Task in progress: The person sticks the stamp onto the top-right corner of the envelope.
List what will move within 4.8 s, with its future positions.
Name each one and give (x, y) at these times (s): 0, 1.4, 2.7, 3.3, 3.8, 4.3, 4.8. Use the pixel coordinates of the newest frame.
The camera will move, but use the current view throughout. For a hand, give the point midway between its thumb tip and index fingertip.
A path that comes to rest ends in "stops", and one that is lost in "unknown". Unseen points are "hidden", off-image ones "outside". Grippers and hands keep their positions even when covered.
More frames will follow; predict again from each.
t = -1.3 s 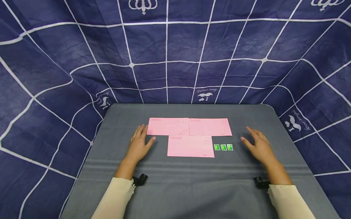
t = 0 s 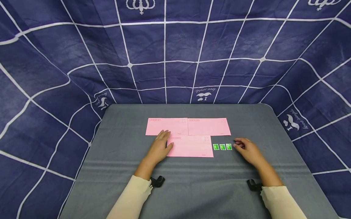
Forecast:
green postage stamp: (229, 147) (229, 147) (229, 146) (230, 143) (226, 140) (223, 140) (219, 140)
left hand: (169, 139) (181, 144) (183, 146) unknown
right hand: (235, 144) (232, 146) (233, 145) (234, 143) (230, 140) (227, 140) (222, 140)

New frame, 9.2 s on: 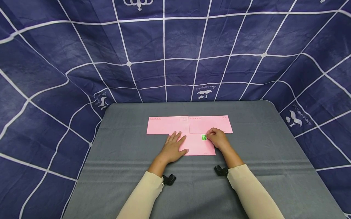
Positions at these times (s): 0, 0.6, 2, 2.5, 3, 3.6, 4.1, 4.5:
left hand: (185, 144) (185, 144) (184, 143) (183, 139) (187, 138) (191, 139) stops
right hand: (207, 136) (207, 137) (209, 135) (210, 135) (212, 133) (217, 135) (223, 137) (227, 140)

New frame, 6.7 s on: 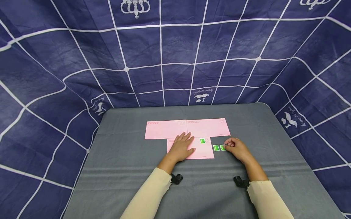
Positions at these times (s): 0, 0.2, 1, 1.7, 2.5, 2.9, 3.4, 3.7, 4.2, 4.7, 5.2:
green postage stamp: (223, 148) (223, 148) (223, 147) (223, 146) (225, 144) (225, 143) (224, 140) (223, 139) (223, 136) (223, 133) (222, 131)
right hand: (225, 147) (225, 147) (226, 147) (226, 145) (228, 145) (228, 143) (227, 140) (226, 138) (225, 135) (225, 132) (224, 130)

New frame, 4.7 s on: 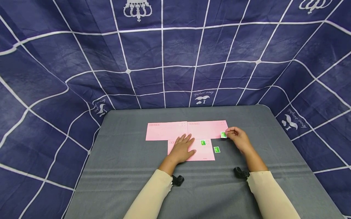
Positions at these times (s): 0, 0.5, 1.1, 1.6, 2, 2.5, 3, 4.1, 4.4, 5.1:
green postage stamp: (224, 135) (223, 132) (222, 130) (221, 128) (221, 127) (221, 124) (220, 123) stops
right hand: (226, 134) (225, 131) (224, 127) (223, 125) (223, 124) (223, 122) (222, 121) stops

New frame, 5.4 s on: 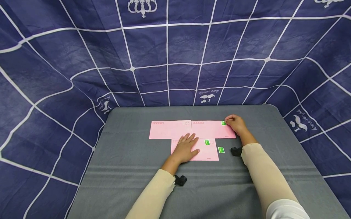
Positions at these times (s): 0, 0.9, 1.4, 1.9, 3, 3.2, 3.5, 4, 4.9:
right hand: (225, 121) (225, 121) (225, 121) (227, 121) (231, 120) (231, 119) (233, 119) (233, 120) (234, 128)

